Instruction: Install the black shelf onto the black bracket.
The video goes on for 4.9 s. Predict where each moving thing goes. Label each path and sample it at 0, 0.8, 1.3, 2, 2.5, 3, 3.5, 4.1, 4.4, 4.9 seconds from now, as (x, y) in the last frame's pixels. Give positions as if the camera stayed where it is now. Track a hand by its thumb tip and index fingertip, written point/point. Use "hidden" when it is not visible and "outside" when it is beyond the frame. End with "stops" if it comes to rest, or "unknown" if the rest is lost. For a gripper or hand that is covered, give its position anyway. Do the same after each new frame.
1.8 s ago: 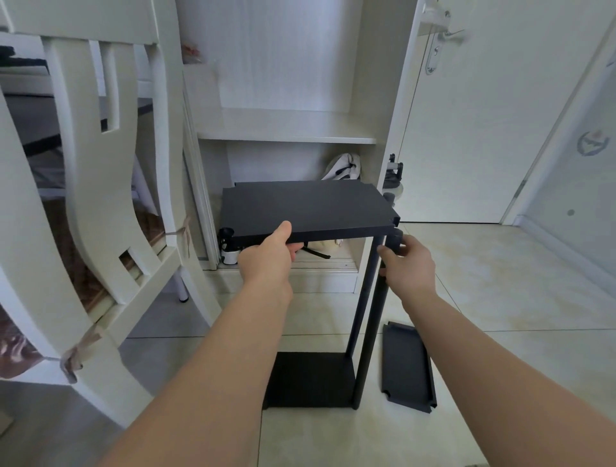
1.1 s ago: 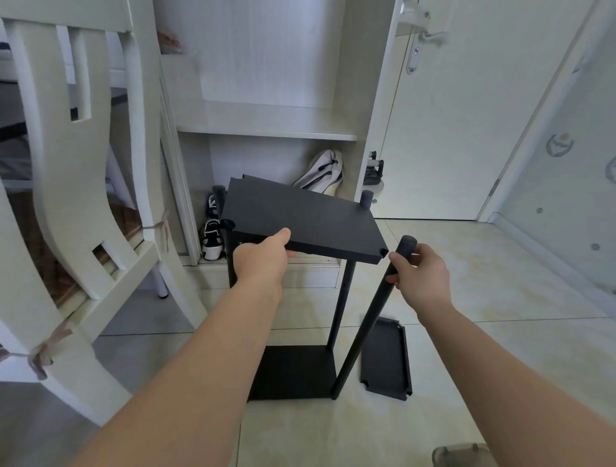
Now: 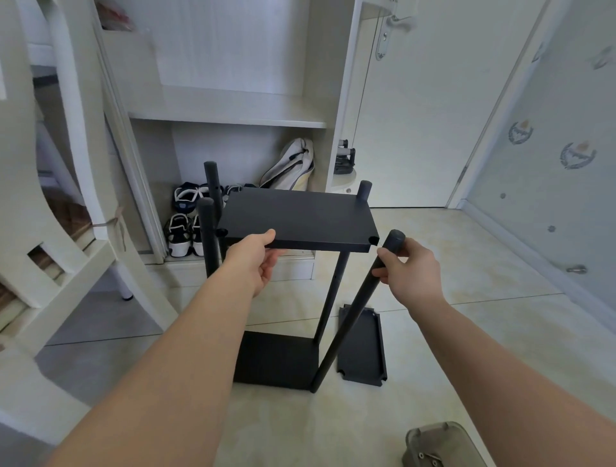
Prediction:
black shelf panel: (298, 219) (271, 224) (263, 227) (267, 239) (275, 263) (274, 283) (271, 305) (272, 303) (274, 303) (261, 296)
black four-pole rack frame: (348, 321) (330, 318) (316, 327) (265, 373) (265, 373) (265, 373) (265, 373) (162, 346) (176, 333) (173, 319)
left hand: (276, 234)/(274, 243) (246, 241)/(242, 252) (242, 249)/(236, 261) (241, 258)/(239, 271) (251, 283)/(249, 295) (250, 307)/(251, 317) (251, 329)/(250, 337) (225, 309)/(214, 317) (222, 312)/(216, 316) (211, 288)/(206, 290)
right hand: (383, 247)/(384, 247) (368, 241)/(369, 238) (346, 257)/(343, 273) (304, 256)/(306, 264) (295, 287)/(293, 285) (289, 302)/(290, 306) (287, 325)/(288, 329) (287, 322)/(289, 326) (288, 326)/(288, 328) (282, 318)/(286, 325)

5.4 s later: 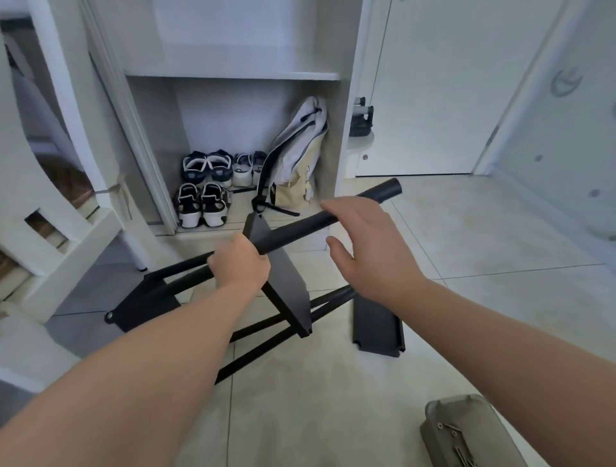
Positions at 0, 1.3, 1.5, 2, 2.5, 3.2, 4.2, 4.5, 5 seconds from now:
black shelf panel: (284, 279) (281, 287) (270, 288) (270, 254) (317, 259) (362, 315) (325, 293) (323, 291) (319, 294)
black four-pole rack frame: (269, 241) (301, 247) (277, 250) (275, 264) (344, 275) (430, 285) (315, 295) stops
left hand: (255, 249)/(247, 246) (276, 253)/(267, 244) (267, 259)/(261, 248) (264, 279)/(264, 265) (313, 283)/(313, 270) (371, 303)/(356, 280) (329, 290)/(324, 301) (328, 292)/(322, 302) (323, 289)/(319, 299)
right hand: (332, 239)/(323, 205) (317, 247)/(320, 243) (310, 252)/(310, 250) (321, 280)/(310, 276) (370, 289)/(360, 285) (425, 299)/(410, 290) (353, 305)/(359, 304) stops

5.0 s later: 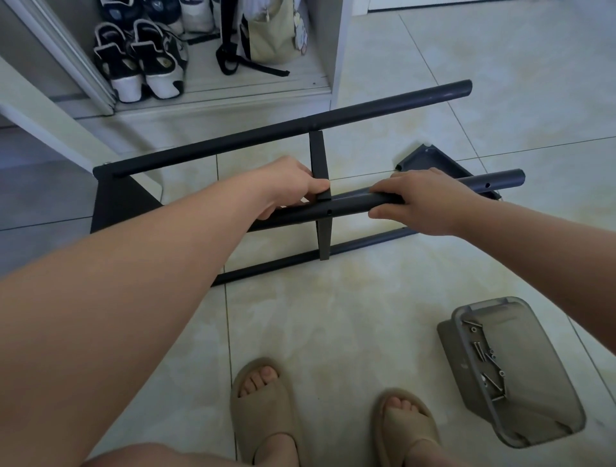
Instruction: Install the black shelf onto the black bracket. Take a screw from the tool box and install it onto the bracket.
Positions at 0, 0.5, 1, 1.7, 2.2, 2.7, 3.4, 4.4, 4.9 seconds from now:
black shelf panel: (321, 191) (309, 186) (315, 191) (316, 193) (315, 199) (316, 201) (314, 247) (319, 204) (319, 204)
black four-pole rack frame: (310, 212) (310, 217) (312, 217) (310, 219) (310, 215) (308, 214) (342, 204) (263, 209) (263, 209)
translucent gray tool box: (512, 371) (512, 371) (512, 371) (512, 371) (512, 371) (512, 371) (512, 371) (501, 369) (518, 329)
left hand: (327, 183)/(321, 198) (314, 172)/(308, 178) (320, 176)/(310, 180) (329, 198)/(317, 210) (321, 192)/(316, 205) (322, 191)/(315, 209) (344, 204)/(321, 172) (486, 312)/(471, 299) (472, 317)/(476, 311)
right hand: (369, 204)/(376, 203) (369, 211)/(375, 208) (369, 215)/(374, 214) (368, 218)/(375, 219) (367, 209)/(371, 206) (358, 210)/(362, 208) (418, 227)/(419, 171) (498, 341)/(492, 333) (509, 321)/(496, 311)

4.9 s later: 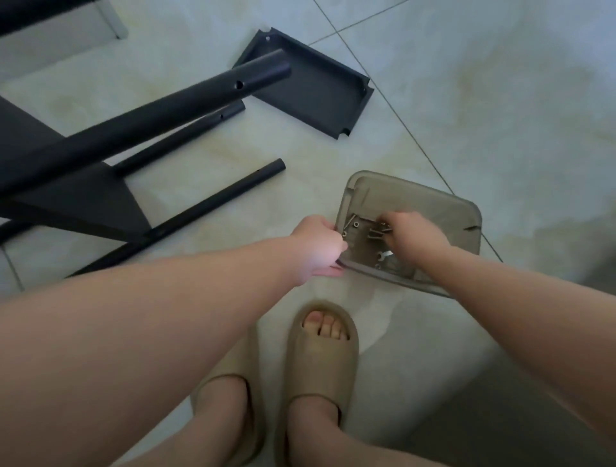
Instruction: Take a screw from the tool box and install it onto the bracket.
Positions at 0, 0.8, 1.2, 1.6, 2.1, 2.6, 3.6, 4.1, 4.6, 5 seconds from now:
black shelf panel: (67, 197) (67, 197) (67, 197) (67, 197) (67, 197) (34, 151) (50, 148) (59, 145) (57, 144) (63, 143)
black four-pole rack frame: (58, 159) (58, 159) (58, 159) (58, 159) (58, 159) (25, 198) (14, 202) (8, 203) outside outside
silver screw: hidden hidden (312, 152) outside outside outside outside outside outside outside
left hand: (341, 248)/(346, 238) (333, 236)/(318, 245) (191, 240)/(186, 246) outside outside outside/(1, 178) outside/(5, 191) outside/(7, 183) outside outside
right hand: (393, 231)/(381, 223) (409, 197)/(404, 194) (311, 125)/(313, 130) outside outside (2, 169)/outside outside outside outside outside

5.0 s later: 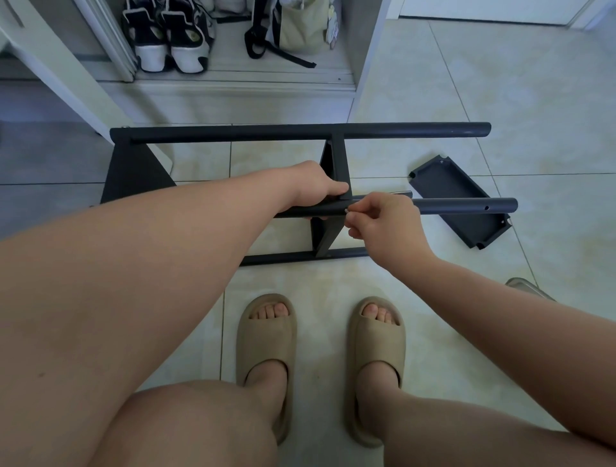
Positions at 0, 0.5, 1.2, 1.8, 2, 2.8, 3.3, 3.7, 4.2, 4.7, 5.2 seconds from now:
black shelf panel: (334, 185) (334, 186) (333, 184) (322, 218) (322, 218) (322, 218) (322, 218) (322, 218) (322, 218) (322, 218) (339, 188)
black four-pole rack frame: (316, 209) (315, 210) (331, 206) (304, 208) (304, 208) (304, 208) (304, 208) (304, 208) (304, 208) (304, 208) (317, 215)
translucent gray tool box: (525, 288) (525, 288) (525, 288) (525, 288) (525, 288) (554, 339) (547, 341) (523, 362) stops
small silver nut: hidden hidden hidden hidden hidden hidden hidden (506, 311) (489, 227) hidden hidden
left hand: (348, 186)/(331, 208) (349, 186)/(330, 207) (346, 184)/(328, 201) (477, 239)/(465, 241) (499, 284)/(490, 284) (484, 311)/(489, 305) (484, 311)/(488, 305) (484, 304)/(474, 307) (445, 206)/(453, 242) (324, 171)/(334, 187) (349, 180)/(328, 198)
right hand: (354, 214)/(350, 218) (354, 218)/(353, 220) (343, 211)/(362, 214) (492, 293)/(497, 243) (531, 322)/(533, 285) (488, 322)/(478, 308) (494, 320)/(484, 315) (513, 314)/(506, 308) (488, 235)/(490, 229) (360, 171)/(361, 164) (338, 217)/(362, 221)

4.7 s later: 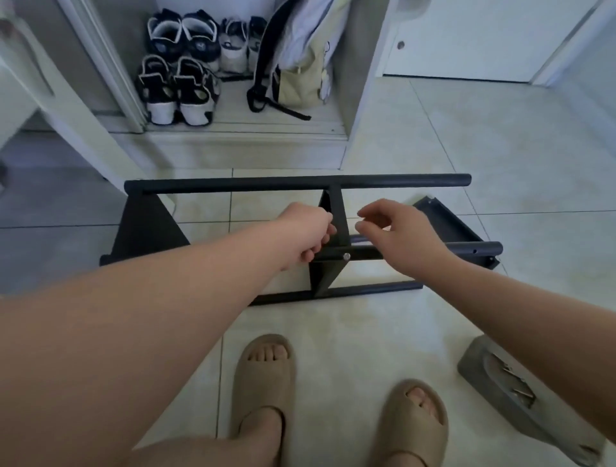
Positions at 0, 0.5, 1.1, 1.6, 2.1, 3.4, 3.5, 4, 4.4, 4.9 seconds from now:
black shelf panel: (333, 231) (334, 229) (354, 254) (361, 271) (354, 261) stops
black four-pole rack frame: (325, 254) (316, 258) (330, 292) (336, 311) (324, 295) stops
left hand: (323, 220)/(333, 235) (346, 227)/(326, 243) (367, 262)/(348, 283) (350, 289)/(349, 302) (321, 267)/(347, 269) (345, 269)/(346, 273) (346, 275)/(348, 278) (350, 288)/(354, 291) (350, 293)/(356, 293) (350, 294)/(354, 292)
right hand: (356, 221)/(357, 213) (337, 262)/(359, 266) (350, 303)/(378, 302) (354, 328)/(360, 233) (350, 309)/(353, 225) (347, 309)/(351, 232) stops

